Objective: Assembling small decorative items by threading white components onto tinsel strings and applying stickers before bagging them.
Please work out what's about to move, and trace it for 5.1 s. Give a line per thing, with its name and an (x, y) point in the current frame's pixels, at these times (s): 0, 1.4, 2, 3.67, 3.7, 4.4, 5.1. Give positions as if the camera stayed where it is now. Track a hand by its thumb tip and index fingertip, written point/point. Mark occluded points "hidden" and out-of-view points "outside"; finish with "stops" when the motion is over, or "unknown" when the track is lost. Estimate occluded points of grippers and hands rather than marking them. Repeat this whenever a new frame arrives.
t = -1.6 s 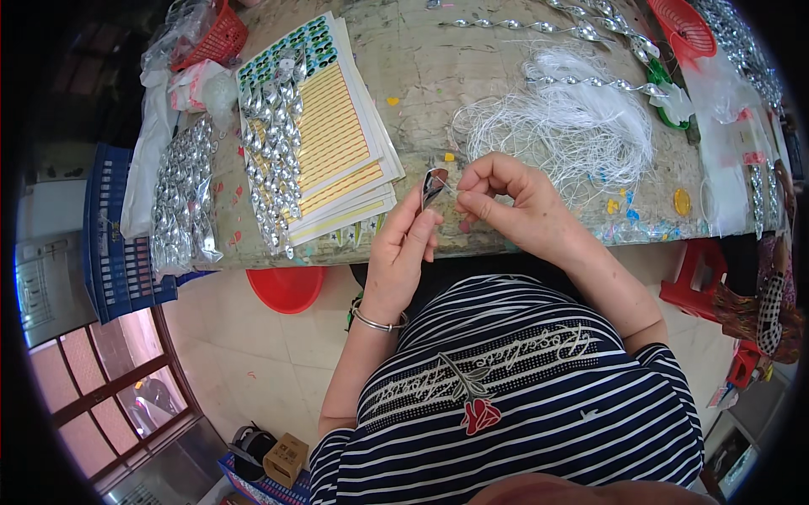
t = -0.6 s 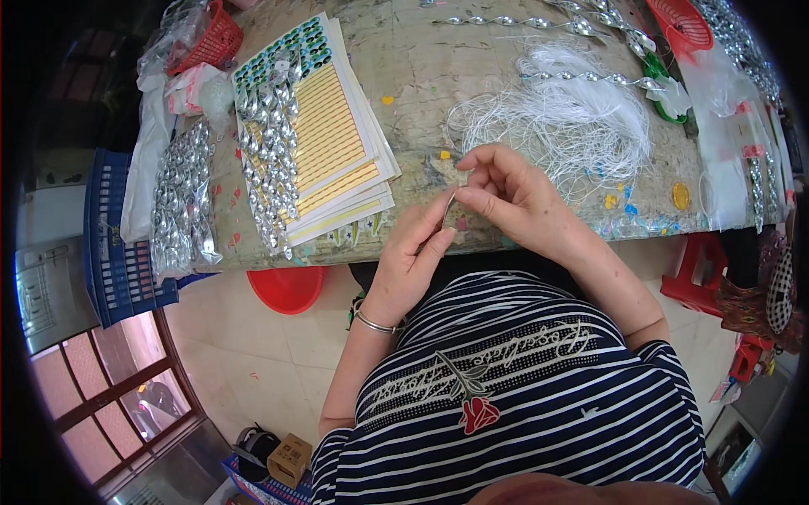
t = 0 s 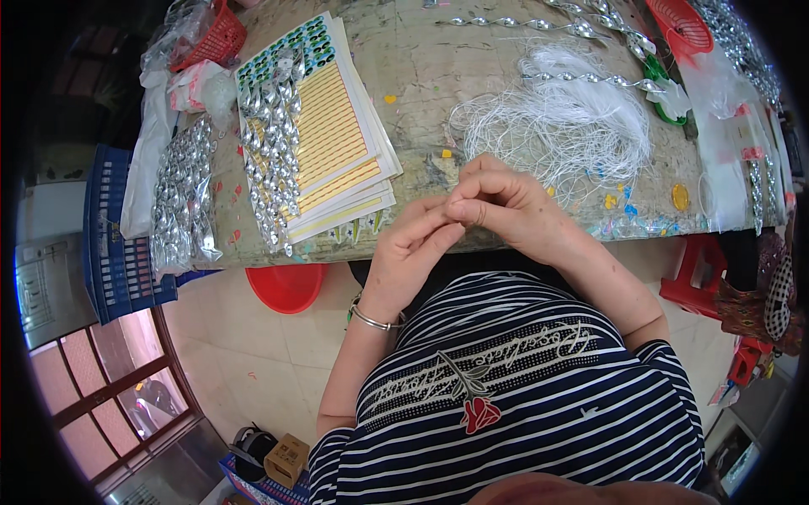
white thread: (453, 206) (471, 185) (477, 202) (465, 209) (466, 209) (468, 209) (450, 221)
left hand: (455, 234)/(462, 210) (448, 218)/(458, 215) (462, 226)/(471, 221) (460, 222)/(464, 213) (461, 222)/(466, 214) (458, 221)/(462, 217) (441, 226)/(441, 229)
right hand: (458, 212)/(452, 209) (498, 174)/(499, 169) (502, 146)/(487, 155) (475, 206)/(472, 206) (476, 206)/(472, 206) (496, 189)/(473, 197) (469, 223)/(465, 219)

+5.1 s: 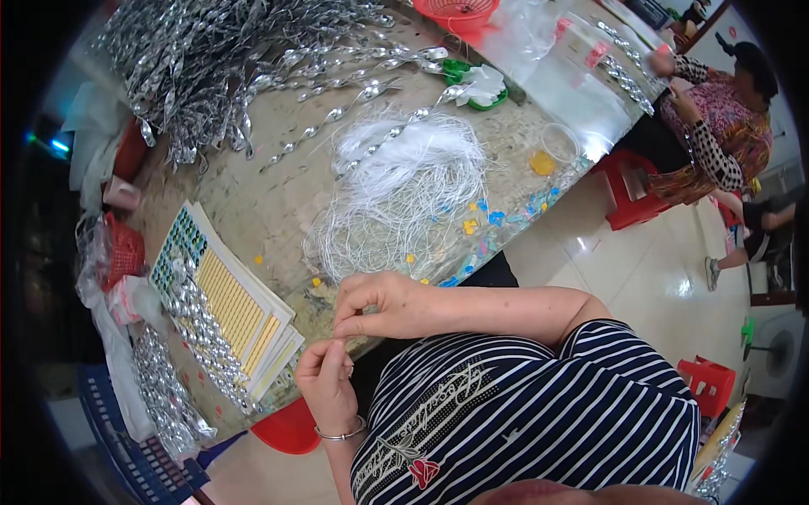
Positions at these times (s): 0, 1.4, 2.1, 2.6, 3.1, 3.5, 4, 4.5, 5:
white thread: (336, 337) hidden (352, 326) (344, 329) (351, 331) (343, 333) (346, 331) stops
left hand: (336, 343)/(338, 344) (353, 342)/(352, 336) (354, 335)/(356, 326) (343, 337)/(346, 331) (354, 342)/(356, 339) (345, 341)/(345, 338) (354, 340)/(351, 337) stops
right hand: (344, 334)/(343, 332) (368, 305)/(377, 313) (367, 330)/(358, 327) (360, 342)/(352, 340) (345, 324)/(351, 325) (351, 327)/(347, 326) (360, 331)/(353, 327) (361, 329)/(357, 323) (357, 327)/(354, 329)

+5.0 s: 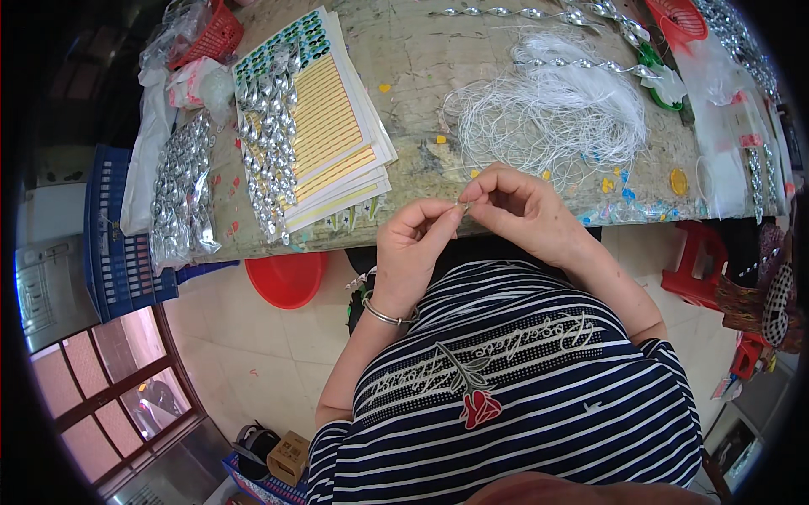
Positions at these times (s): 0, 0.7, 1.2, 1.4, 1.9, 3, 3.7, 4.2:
silver twisted strip: (362, 279) (360, 278) (356, 283) (364, 275) (351, 222) (274, 91) hidden hidden
silver twisted strip: (503, 11) (503, 11) (503, 11) (503, 11) (503, 11) (482, 8) (464, 164) (447, 190)
white thread: (463, 205) (469, 206) (529, 180) (493, 202) hidden hidden hidden hidden
left hand: (455, 216)/(458, 210) (463, 222)/(466, 215) (473, 239)/(480, 234) (467, 246)/(473, 241) (360, 233)/(365, 226) (261, 107)/(245, 91) (461, 173)/(467, 152) (449, 204)/(453, 191)
right hand: (474, 206)/(468, 206) (479, 196)/(477, 204) (601, 68)/(590, 82) (519, 123)/(520, 139) (534, 101)/(524, 110) (534, 30)/(534, 27) (589, 113)/(586, 102) (552, 118)/(556, 112)

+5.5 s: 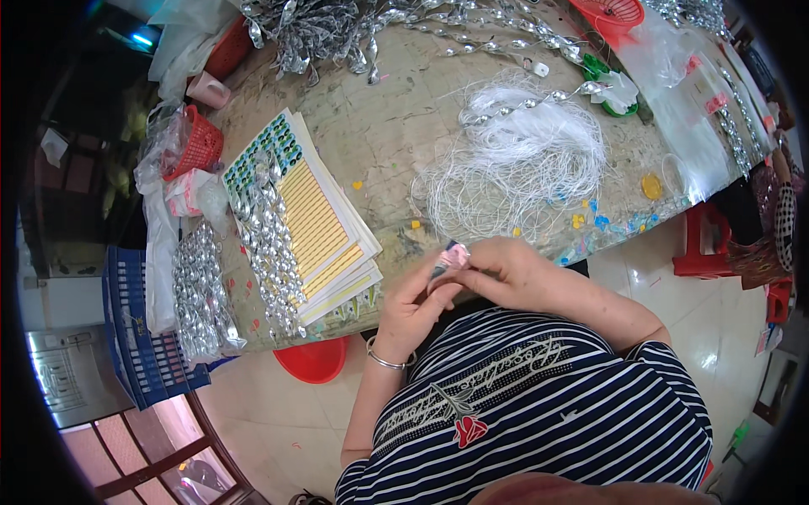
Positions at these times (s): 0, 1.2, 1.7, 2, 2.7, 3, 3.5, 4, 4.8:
silver twisted strip: (442, 265) (405, 277) (418, 257) (419, 261) (415, 264) (414, 264) (412, 266) (412, 267) (425, 271)
white thread: hidden (426, 278) (436, 249) (435, 240) (434, 249) (435, 247) (433, 258) stops
left hand: (449, 284)/(443, 250) (422, 284)/(428, 290) (421, 282)/(420, 255) (427, 290)/(418, 254) (422, 290)/(415, 257) unknown
right hand: (463, 278)/(460, 273) (444, 281)/(435, 271) (450, 244)/(444, 247) (451, 238)/(444, 238) (449, 250)/(449, 246) (448, 246)/(450, 243) (450, 260)/(452, 257) (451, 267)/(454, 265) (447, 262)/(449, 259)

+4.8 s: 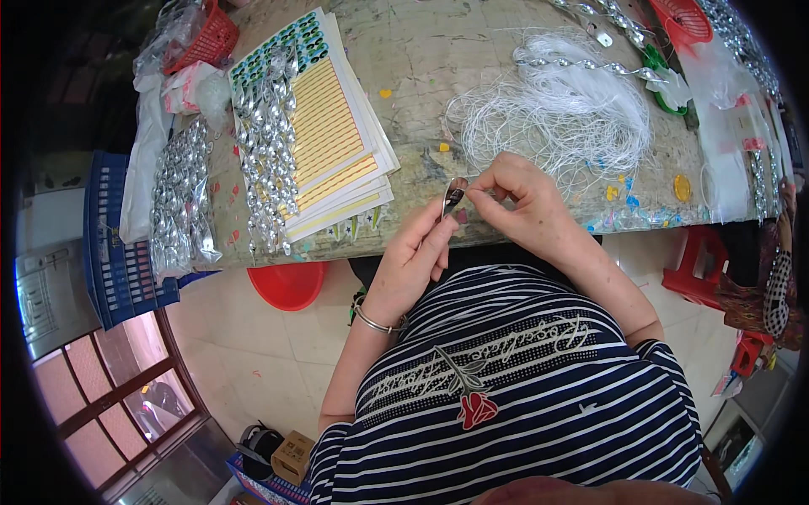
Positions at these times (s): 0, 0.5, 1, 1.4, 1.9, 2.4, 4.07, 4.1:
silver twisted strip: (451, 201) (460, 206) (472, 218) (457, 228) (437, 241) (355, 281) stops
white thread: (464, 189) (467, 189) (468, 200) (454, 215) (489, 199) (487, 195) (466, 214) (466, 215)
left hand: (449, 226)/(452, 196) (455, 238)/(459, 193) (458, 243)/(469, 209) (459, 233)/(466, 225) (440, 226)/(449, 217) (449, 225)/(458, 218) (471, 233)/(479, 229) (471, 234)/(479, 230)
right hand: (477, 196)/(480, 193) (474, 199)/(480, 182) (475, 195)/(475, 199) (461, 216)/(457, 208) (529, 180)/(530, 181) (518, 170)/(521, 169) (474, 209)/(471, 205) (475, 207)/(471, 204)

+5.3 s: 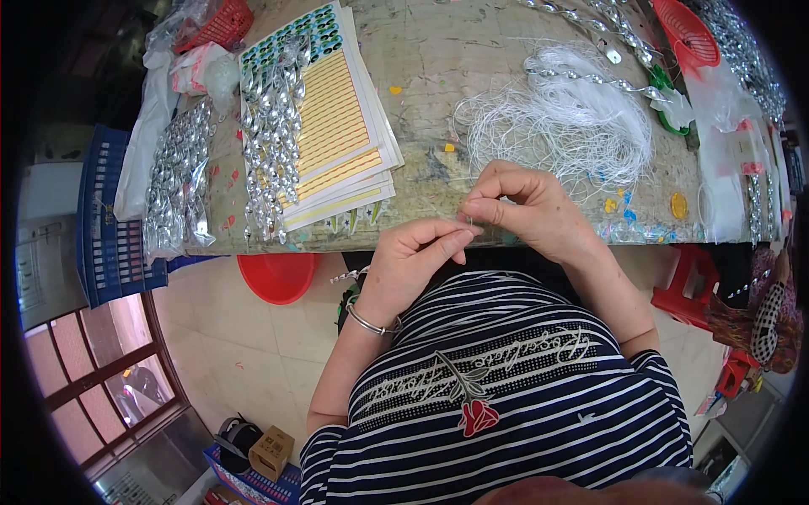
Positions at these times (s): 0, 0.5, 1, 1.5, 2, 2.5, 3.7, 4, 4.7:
white thread: (471, 222) (456, 234) (464, 220) (460, 232) (463, 227) (463, 218) (472, 225) (480, 220) (481, 214)
left hand: (463, 238)/(473, 231) (471, 251)/(480, 246) (463, 232)/(472, 223) (469, 244)/(479, 236) (467, 242)/(478, 238) (452, 234)/(460, 223) (455, 238)/(460, 230) (447, 231)/(451, 222) (445, 225)/(445, 218)
right hand: (472, 209)/(469, 211) (465, 232)/(463, 230) (470, 210)/(467, 214) (466, 226)/(464, 228) (468, 218)/(466, 220) (471, 212)/(467, 215) (487, 228)/(488, 227) (508, 203)/(507, 208) (522, 202)/(515, 209)

